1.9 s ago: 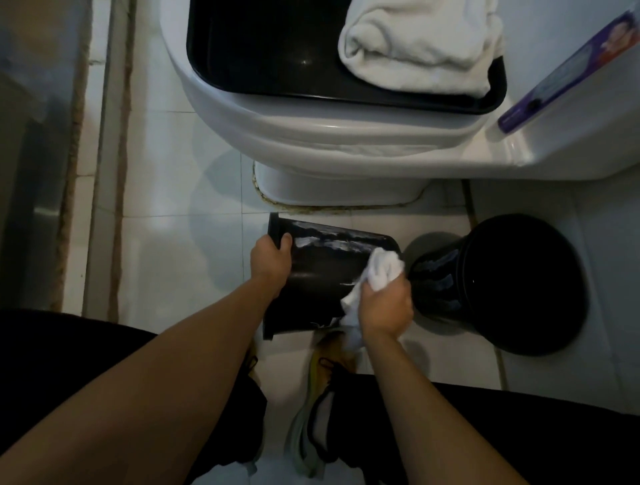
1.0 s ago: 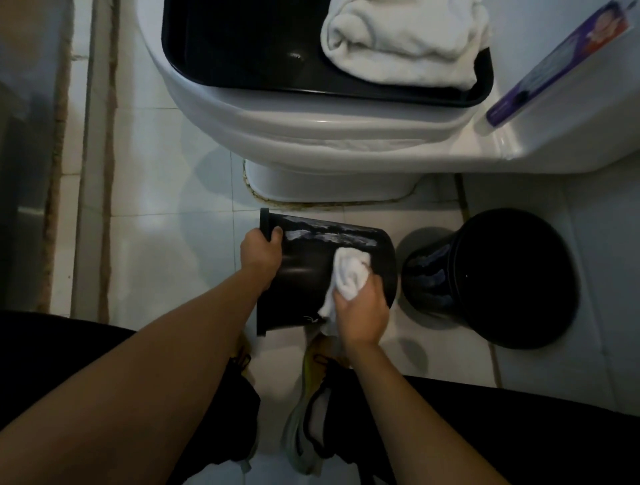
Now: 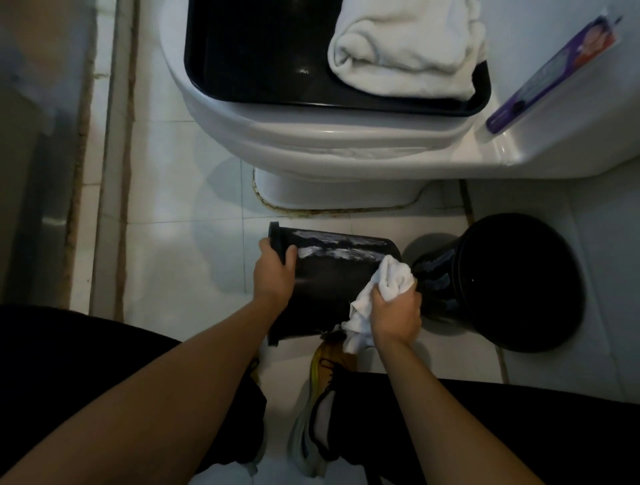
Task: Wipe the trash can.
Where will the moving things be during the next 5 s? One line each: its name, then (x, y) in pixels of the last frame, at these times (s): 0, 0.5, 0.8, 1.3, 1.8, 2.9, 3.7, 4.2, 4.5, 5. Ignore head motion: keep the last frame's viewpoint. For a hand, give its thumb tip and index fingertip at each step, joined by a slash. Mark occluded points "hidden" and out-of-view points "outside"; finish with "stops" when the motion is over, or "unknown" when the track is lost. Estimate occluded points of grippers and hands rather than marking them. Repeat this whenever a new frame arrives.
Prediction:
black trash can with deer logo: (332, 283) (334, 295) (333, 299) (332, 303) (330, 302) (330, 303) (331, 305) (330, 306) (332, 307) (336, 309)
white cleaning towel: (378, 292) (326, 289) (322, 296) (314, 287) (310, 282) (343, 299) (371, 301) (373, 300) (336, 297) (346, 303)
left hand: (291, 246)/(277, 240) (289, 269)/(290, 259) (285, 259)/(288, 247) (279, 266)/(286, 261) (278, 263)/(286, 260) (278, 259)/(285, 258) (278, 261)/(285, 258) (275, 264)/(283, 261) (273, 266)/(282, 262) (284, 256)/(291, 266)
right hand: (375, 284)/(403, 279) (321, 277)/(343, 258) (313, 284)/(340, 260) (308, 281)/(330, 256) (304, 274)/(324, 248) (339, 283)/(362, 263) (366, 289)/(383, 270) (367, 285)/(384, 266) (330, 296)/(352, 273) (338, 293)/(355, 276)

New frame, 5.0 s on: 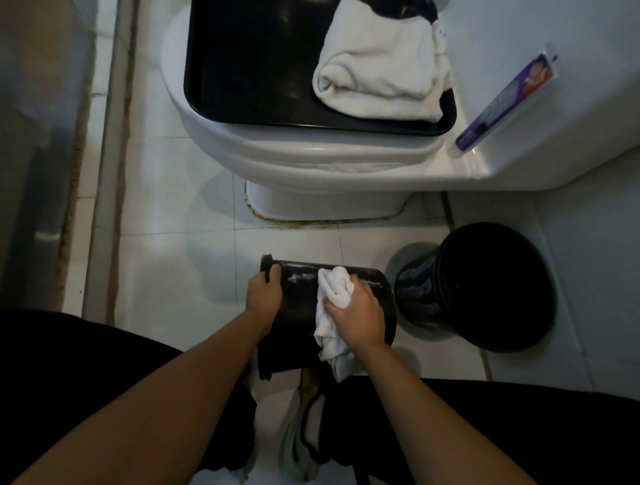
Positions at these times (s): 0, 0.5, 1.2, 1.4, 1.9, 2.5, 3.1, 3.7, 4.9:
black trash can with deer logo: (324, 314) (323, 281) (321, 294) (319, 294) (317, 295) (317, 293) (316, 296) (317, 291) (318, 290)
white cleaning towel: (333, 308) (353, 302) (319, 291) (289, 290) (296, 289) (298, 280) (288, 296) (329, 286) (329, 292)
left hand: (274, 264)/(281, 274) (273, 261)/(284, 266) (271, 264)/(274, 274) (270, 259)/(274, 273) (259, 260)/(273, 279) (259, 258)/(272, 278) (260, 263)/(274, 280) (258, 254)/(272, 275) (259, 246)/(273, 265)
right hand: (326, 299)/(342, 282) (348, 291)/(368, 276) (308, 294)/(335, 272) (280, 297)/(299, 269) (286, 280)/(298, 258) (293, 251)/(309, 240) (278, 293)/(289, 274) (327, 266)/(346, 254) (324, 284)/(342, 269)

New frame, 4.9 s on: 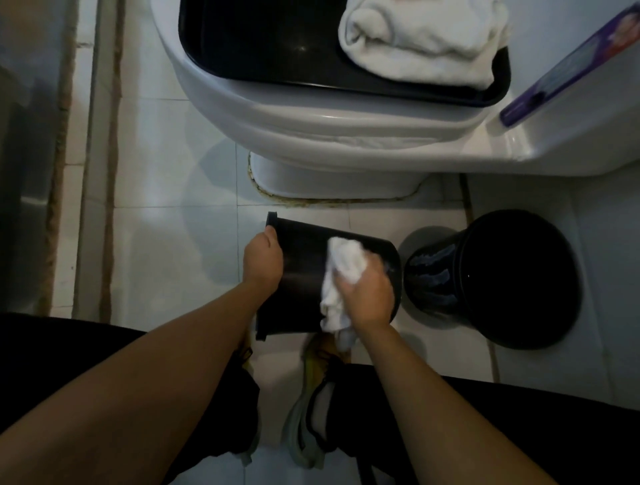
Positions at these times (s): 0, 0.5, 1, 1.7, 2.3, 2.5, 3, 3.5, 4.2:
black trash can with deer logo: (328, 277) (328, 278) (328, 282) (325, 288) stops
white cleaning towel: (340, 280) (363, 285) (354, 299) (360, 295) (329, 272) (339, 296) (385, 320) (387, 299) (316, 302)
left hand: (265, 227)/(280, 249) (266, 225)/(280, 246) (283, 231)/(277, 241) (283, 237)/(276, 251) (279, 252)/(273, 267) (279, 256)/(272, 271) (281, 248)/(277, 260) (283, 243)/(277, 255) (287, 240)/(278, 254)
right hand: (335, 271)/(355, 255) (361, 272)/(386, 262) (346, 302)/(367, 288) (356, 285)/(374, 272) (323, 246)/(338, 235) (335, 279)/(352, 264) (381, 314)/(404, 308) (385, 280)/(404, 271) (307, 295)/(325, 274)

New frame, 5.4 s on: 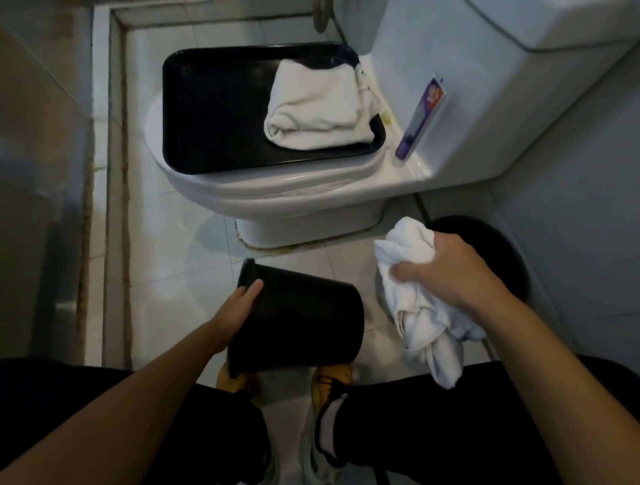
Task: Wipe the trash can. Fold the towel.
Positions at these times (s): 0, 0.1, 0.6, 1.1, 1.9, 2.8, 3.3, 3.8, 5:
black trash can with deer logo: (294, 319) (294, 320) (289, 327) (293, 324) (289, 338) (284, 344) (156, 299) (113, 295) outside
white cleaning towel: (420, 298) (421, 293) (418, 280) (399, 287) (395, 287) (391, 290) (373, 289) (359, 273) (320, 281)
left hand: (260, 284)/(265, 292) (260, 284)/(265, 291) (252, 287)/(260, 298) (260, 289)/(257, 296) (259, 297)/(259, 304) (255, 305)/(255, 308) (165, 287)/(160, 285) (164, 317)/(158, 307) (255, 260)/(274, 279)
right hand: (391, 271)/(401, 252) (393, 265)/(403, 246) (391, 256)/(401, 237) (371, 263)/(383, 246) (365, 265)/(376, 251) (362, 267)/(377, 258) (348, 270)/(364, 258) (333, 252)/(344, 232) (352, 235)/(333, 230)

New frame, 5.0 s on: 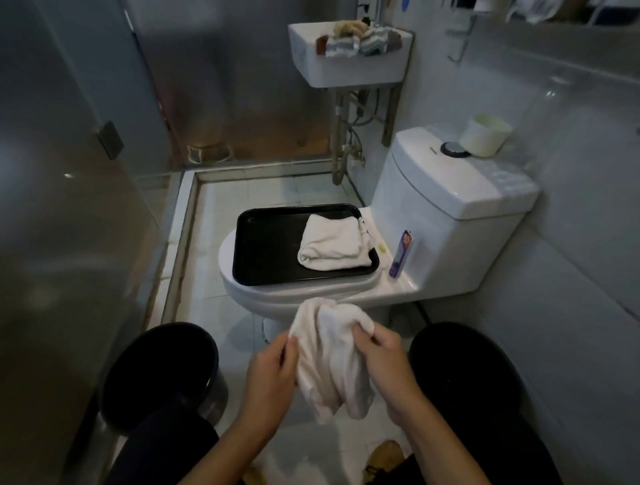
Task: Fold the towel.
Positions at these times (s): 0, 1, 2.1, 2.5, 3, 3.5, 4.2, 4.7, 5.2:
white cleaning towel: (332, 355) (286, 373) (351, 406) (346, 383) (331, 359) (318, 333) (335, 343) (332, 340) (288, 289)
left hand: (292, 339)/(303, 353) (281, 339)/(288, 344) (285, 327)/(274, 319) (326, 371)/(337, 349) (214, 301)/(220, 282) (164, 229)/(175, 213) (279, 392)/(294, 408) (264, 356)/(272, 356) (173, 217)/(171, 224)
right hand: (352, 325)/(340, 322) (280, 439)/(298, 355) (347, 328)/(339, 352) (374, 322)/(357, 329) (404, 318)/(394, 317) (418, 293)/(399, 301) (373, 207)/(339, 215) (425, 186)/(406, 217) (425, 163)/(442, 196)

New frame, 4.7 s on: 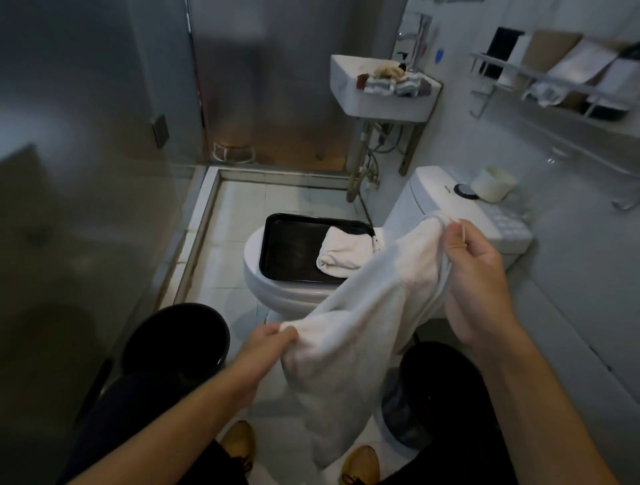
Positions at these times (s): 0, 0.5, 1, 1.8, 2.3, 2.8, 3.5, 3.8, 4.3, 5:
white cleaning towel: (360, 325) (331, 282) (330, 282) (333, 259) (320, 264) (331, 272) (327, 262) (358, 243) (384, 251) (358, 270)
left hand: (297, 334)/(301, 336) (257, 213)/(249, 218) (227, 181)/(239, 171) (241, 163)/(246, 162) (222, 162)/(204, 175) (311, 159)/(295, 190) (350, 122)/(352, 168) (321, 235)/(260, 171) (327, 205)/(335, 227) (332, 159)/(355, 184)
right hand: (449, 222)/(434, 241) (448, 204)/(456, 230) (438, 232)/(432, 187) (430, 201)/(422, 196) (430, 200)/(441, 216) (354, 170)/(381, 204) (336, 189)/(349, 195) (386, 155)/(383, 172) (460, 180)/(431, 168) (416, 225)/(359, 239)

